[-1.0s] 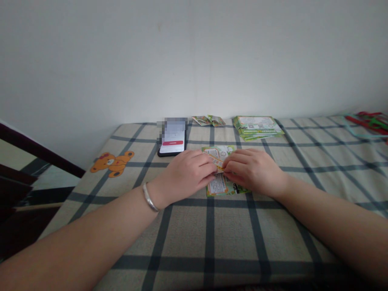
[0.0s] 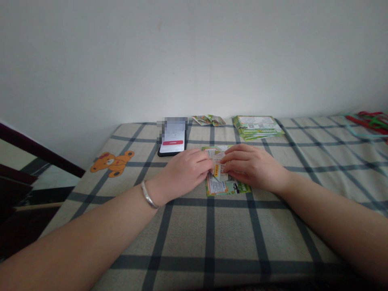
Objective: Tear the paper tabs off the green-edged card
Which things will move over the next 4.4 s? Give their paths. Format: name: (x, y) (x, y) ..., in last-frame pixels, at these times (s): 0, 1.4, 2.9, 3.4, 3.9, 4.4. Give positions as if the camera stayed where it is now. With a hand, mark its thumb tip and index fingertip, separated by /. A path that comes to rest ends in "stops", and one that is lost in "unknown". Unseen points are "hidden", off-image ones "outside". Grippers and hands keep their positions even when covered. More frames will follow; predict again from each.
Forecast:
left hand: (208, 170)/(210, 172) (219, 179)/(217, 172) (212, 172)/(203, 172) (213, 170)/(207, 171) (213, 169)/(209, 169) (213, 168)/(211, 168)
right hand: (229, 173)/(223, 172) (231, 176)/(227, 173) (222, 166)/(227, 168) (224, 165)/(231, 168) (224, 165)/(228, 167) (223, 165)/(227, 167)

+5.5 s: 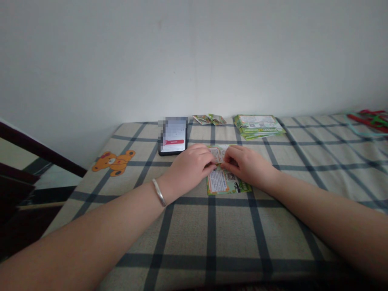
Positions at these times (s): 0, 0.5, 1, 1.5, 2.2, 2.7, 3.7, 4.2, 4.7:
left hand: (216, 167)/(214, 167) (215, 167)/(215, 167) (215, 171)/(220, 171) (214, 173)/(220, 172) (213, 174)/(216, 173) (208, 173)/(212, 173) (198, 170)/(204, 177) (208, 173)/(206, 172) (213, 173)/(216, 157)
right hand: (224, 163)/(229, 165) (223, 164)/(229, 164) (224, 163)/(229, 163) (229, 171)/(225, 172) (235, 171)/(229, 173) (241, 170)/(235, 172) (251, 169)/(244, 173) (240, 166)/(236, 163) (231, 167)/(226, 163)

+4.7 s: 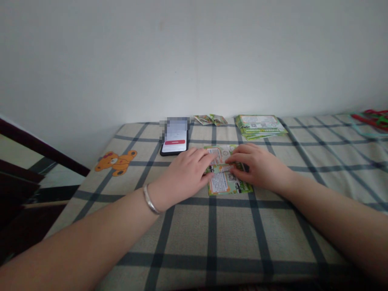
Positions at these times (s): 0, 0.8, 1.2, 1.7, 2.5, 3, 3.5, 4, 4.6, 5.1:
left hand: (213, 175)/(216, 158) (212, 175)/(228, 153) (212, 171)/(231, 151) (212, 169)/(219, 163) (214, 170)/(218, 163) (213, 168)/(215, 167) (214, 166)/(217, 165) (215, 167)/(215, 170) stops

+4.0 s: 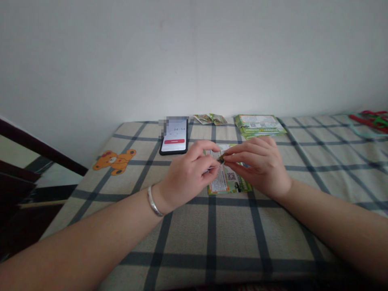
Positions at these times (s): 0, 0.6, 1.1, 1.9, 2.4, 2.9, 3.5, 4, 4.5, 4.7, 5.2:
folded green-edged printed paper: (221, 159) (221, 159) (222, 161) (221, 163) (221, 161) (220, 164) (221, 164) (219, 155) (221, 152) (222, 151) (219, 153)
left hand: (216, 166)/(216, 169) (216, 167)/(216, 169) (217, 167)/(215, 170) (218, 169)/(214, 170) (217, 168)/(214, 170) (218, 168)/(214, 166) (218, 168)/(215, 164) (210, 163)/(210, 150) (207, 160)/(211, 148) (208, 160)/(217, 151) (212, 165)/(217, 163)
right hand: (227, 164)/(225, 161) (227, 164)/(228, 163) (226, 165)/(228, 165) (227, 165)/(227, 166) (228, 164)/(231, 165) (226, 165)/(225, 165) (231, 167)/(230, 168) (234, 158)/(234, 159) (236, 152)/(234, 153) (236, 151)/(233, 152) (229, 161)/(224, 159)

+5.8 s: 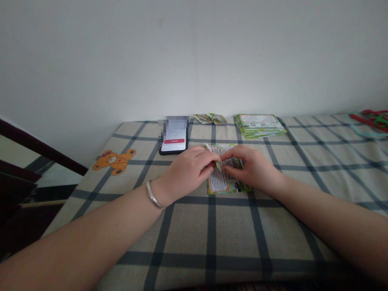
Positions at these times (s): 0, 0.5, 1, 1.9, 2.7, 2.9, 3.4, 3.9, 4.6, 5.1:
left hand: (213, 165)/(220, 163) (212, 161)/(216, 160) (214, 163)/(216, 161) (212, 161)/(212, 159) (215, 167)/(216, 165) (215, 168)/(216, 166) (215, 166)/(214, 167) (216, 166)/(213, 168) (214, 164)/(210, 166) (215, 165)/(214, 163)
right hand: (225, 166)/(219, 162) (222, 171)/(221, 164) (226, 165)/(225, 166) (232, 158)/(228, 157) (231, 159)/(227, 158) (232, 159)/(227, 158) (230, 161)/(225, 161) (229, 160)/(227, 162) (229, 159)/(231, 162) (226, 162)/(225, 154)

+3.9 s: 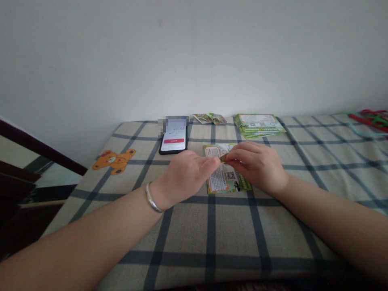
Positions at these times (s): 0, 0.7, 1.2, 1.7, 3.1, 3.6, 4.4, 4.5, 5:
left hand: (216, 166)/(212, 168) (214, 164)/(210, 166) (215, 165)/(214, 163) (217, 165)/(216, 159) (216, 167)/(213, 164) (214, 161)/(213, 162) (217, 164)/(214, 165) stops
right hand: (229, 160)/(227, 162) (229, 159)/(231, 162) (226, 162)/(225, 154) (227, 163)/(221, 164) (224, 164)/(223, 169) (225, 157)/(223, 164) (225, 162)/(224, 165) (225, 163)/(224, 165) (224, 166)/(223, 167)

